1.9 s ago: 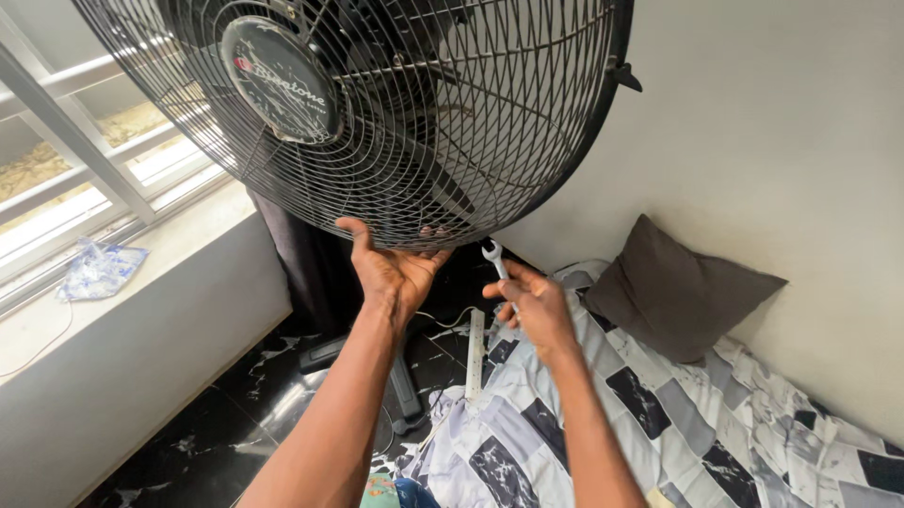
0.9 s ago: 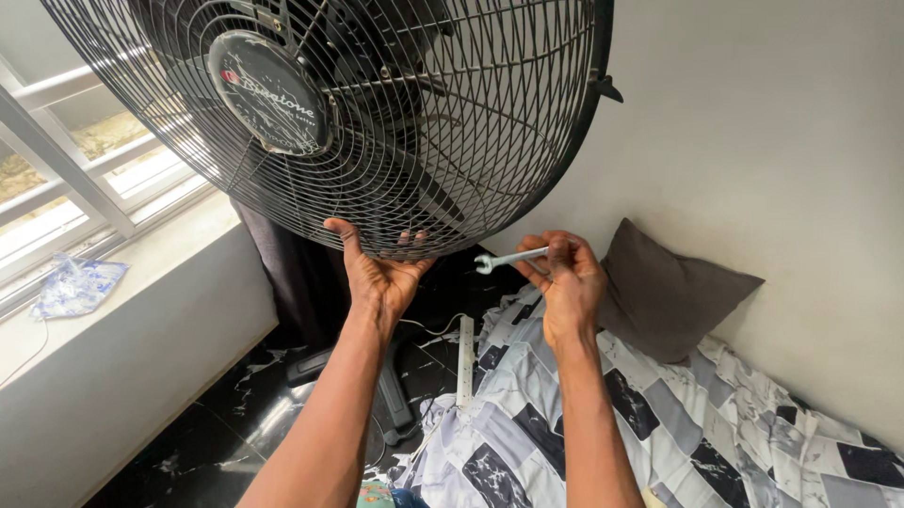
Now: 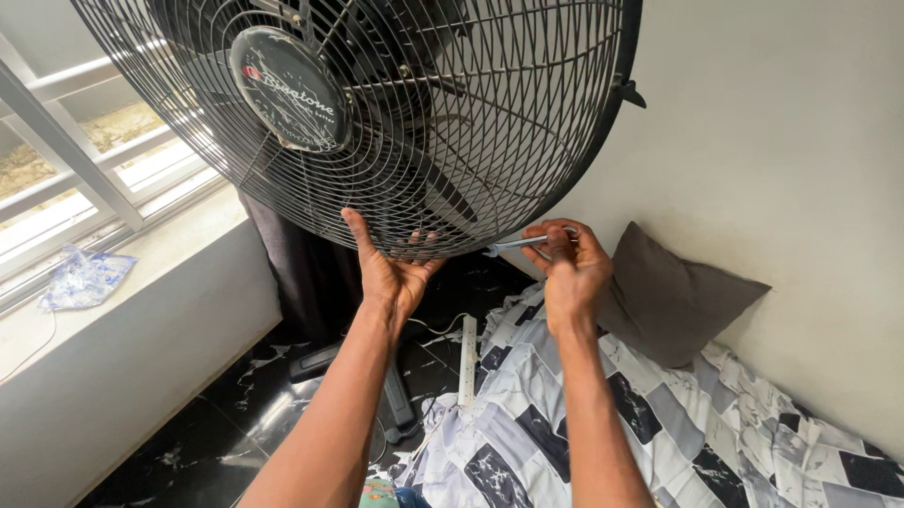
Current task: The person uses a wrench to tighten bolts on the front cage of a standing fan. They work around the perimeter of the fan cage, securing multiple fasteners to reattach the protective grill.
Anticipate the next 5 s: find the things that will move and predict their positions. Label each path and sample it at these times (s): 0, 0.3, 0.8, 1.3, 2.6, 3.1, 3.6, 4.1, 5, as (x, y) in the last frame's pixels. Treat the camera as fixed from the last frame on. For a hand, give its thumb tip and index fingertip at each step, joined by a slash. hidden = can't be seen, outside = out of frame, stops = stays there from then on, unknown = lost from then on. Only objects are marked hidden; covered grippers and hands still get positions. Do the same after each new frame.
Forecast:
silver open-end wrench: (531, 241) (531, 235) (520, 245) (508, 269) (518, 254) (494, 262) (479, 289) (485, 274) (536, 259)
black standing fan with wire cage: (363, 104) (356, 103) (358, 106) (358, 102) (355, 106) (345, 106) (356, 103) stops
left hand: (346, 220)/(406, 225) (345, 222)/(403, 221) (339, 224)/(402, 215) (342, 221)/(405, 210) (340, 222)/(407, 213) (338, 217)/(406, 209) (340, 222)/(408, 213) (346, 221)/(390, 228) (345, 221)/(381, 237)
right hand: (555, 227)/(544, 225) (550, 227)/(540, 225) (534, 247)/(520, 238) (508, 286)/(501, 270) (531, 264)/(509, 254) (496, 265)/(486, 259) (472, 291)/(464, 278) (491, 274)/(488, 244) (544, 251)/(554, 252)

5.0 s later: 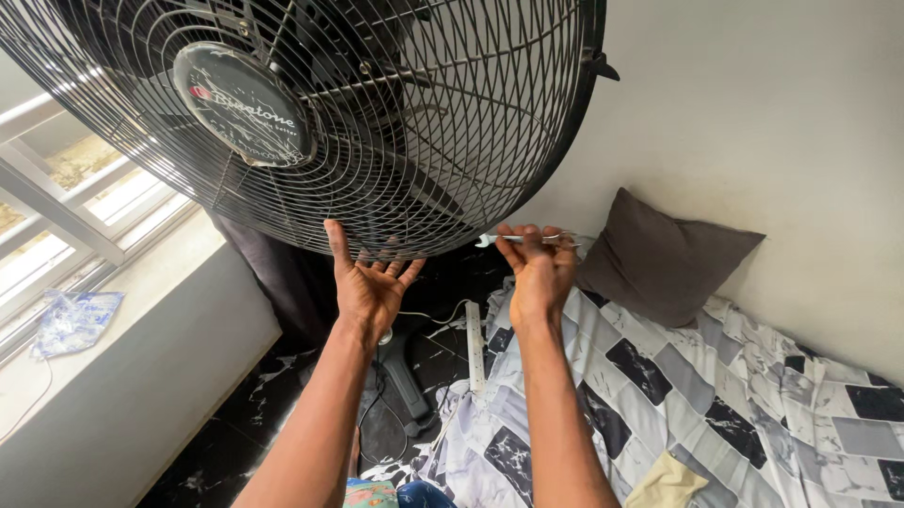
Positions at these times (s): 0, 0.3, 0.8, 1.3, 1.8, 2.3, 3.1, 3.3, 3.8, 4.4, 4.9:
silver open-end wrench: (525, 238) (514, 259) (479, 252) (479, 260) (491, 254) (483, 259) (499, 294) (505, 274) (500, 263) (503, 259) (492, 257)
left hand: (327, 232)/(368, 241) (326, 234)/(363, 242) (319, 241)/(361, 239) (324, 239)/(370, 236) (327, 246)/(377, 241) (334, 249)/(378, 247) (483, 271)/(483, 261) (479, 281)/(484, 278) (468, 259)/(475, 256) (481, 243)/(491, 237) (480, 242)/(486, 241)
right hand: (531, 230)/(542, 229) (514, 259)/(518, 253) (492, 268)/(482, 256) (481, 274)/(479, 272) (529, 273)/(504, 270) (494, 271)/(485, 266) (501, 309)/(505, 279) (537, 267)/(539, 244) (504, 273)/(506, 260) (512, 265)/(493, 248) (515, 267)/(509, 274)

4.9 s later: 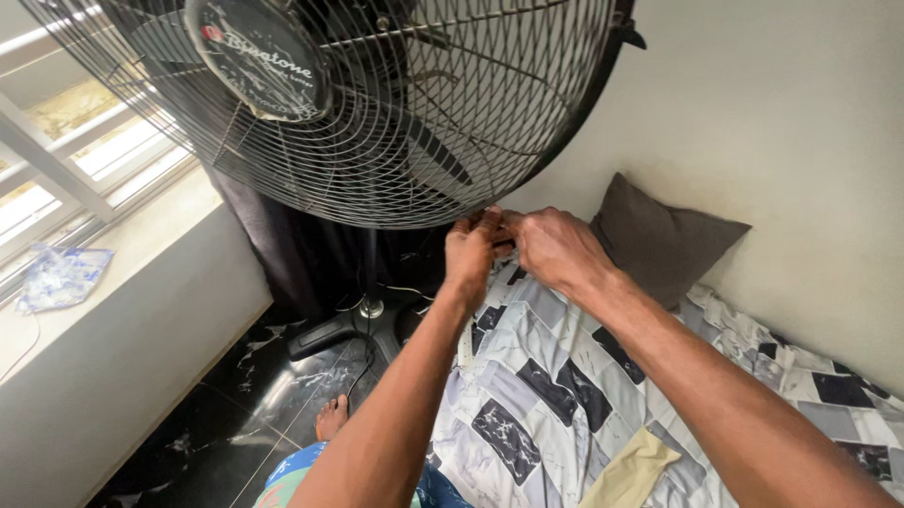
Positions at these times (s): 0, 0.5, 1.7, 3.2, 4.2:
silver open-end wrench: (506, 226) (507, 227) (526, 232) (533, 226) (512, 213)
black standing fan with wire cage: (336, 73) (353, 63) (349, 68) (366, 79) (374, 81)
right hand: (528, 238)/(521, 245) (513, 240)/(510, 234) (523, 231)/(512, 229) (579, 223)/(546, 220) (573, 208)/(555, 221)

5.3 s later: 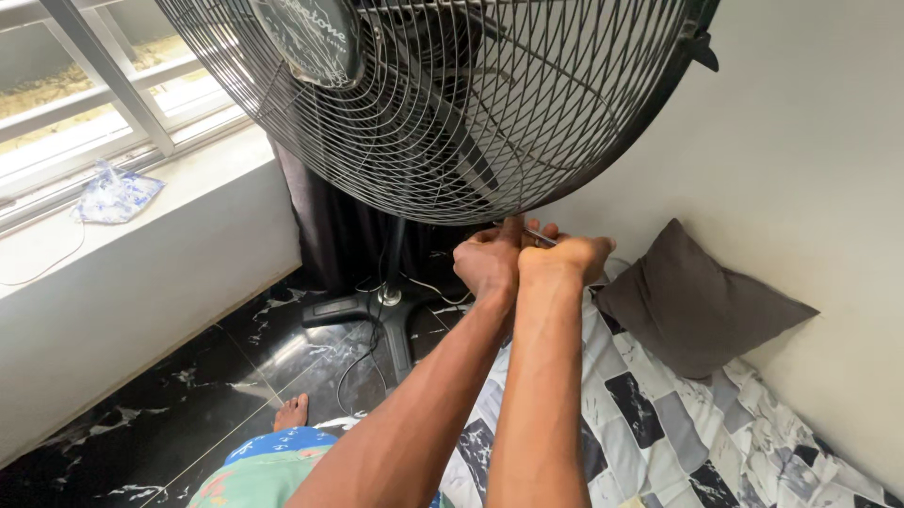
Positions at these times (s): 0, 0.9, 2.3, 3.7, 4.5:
silver open-end wrench: (542, 238) (555, 240) (550, 252) hidden (523, 246)
black standing fan with wire cage: (410, 54) (423, 60) (426, 63) (417, 70) (423, 64)
left hand: (519, 213)/(508, 235) (525, 216)/(522, 242) (531, 227)/(529, 235) (518, 229)/(514, 231) (513, 227)/(518, 239)
right hand: (613, 244)/(570, 230) (638, 241)/(589, 235) (583, 253)/(580, 247) (541, 264)/(531, 248) (534, 262)/(514, 252)

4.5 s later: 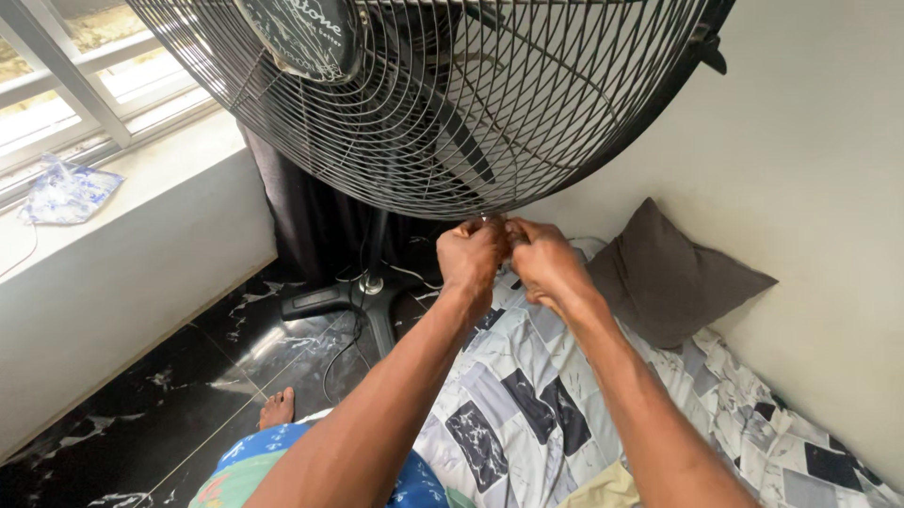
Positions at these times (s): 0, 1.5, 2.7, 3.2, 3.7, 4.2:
silver open-end wrench: (511, 234) (541, 246) hidden (533, 227) (536, 224) hidden
black standing fan with wire cage: (404, 49) (412, 38) (385, 45) (408, 36) (399, 28) (377, 35)
left hand: (502, 216)/(507, 228) (522, 218)/(522, 223) (512, 214)/(506, 217) (525, 216)/(516, 220) (509, 208)/(512, 226) (514, 221)/(495, 224)
right hand: (524, 250)/(503, 240) (541, 250)/(540, 235) (536, 250)/(519, 229) (549, 247)/(534, 225) (533, 222)/(536, 218) (509, 264)/(500, 240)

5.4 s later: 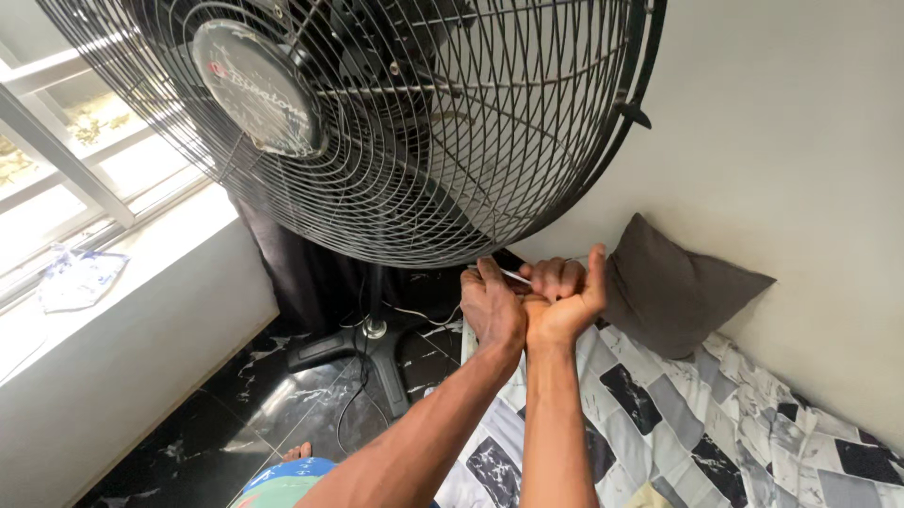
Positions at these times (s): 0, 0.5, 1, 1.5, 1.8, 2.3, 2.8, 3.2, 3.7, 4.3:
black standing fan with wire cage: (360, 106) (361, 93) (353, 98) (355, 91) (355, 95) (347, 92) (355, 94) (341, 97) (340, 100) (331, 97)
left hand: (481, 253)/(496, 276) (294, 246)/(364, 238) (328, 250)/(415, 231) (329, 240)/(406, 226) (330, 244)/(410, 223) (326, 246)/(397, 232) (328, 245)/(389, 226) (326, 246)/(394, 218) (325, 247)/(388, 220) (325, 246)/(387, 231)
right hand: (609, 256)/(570, 291) (597, 245)/(578, 288) (595, 235)/(577, 271) (603, 254)/(570, 289) (593, 272)/(565, 312) (628, 249)/(584, 298) (603, 269)/(567, 314) (592, 230)/(583, 288) (600, 271)/(557, 299) (578, 235)/(566, 278)

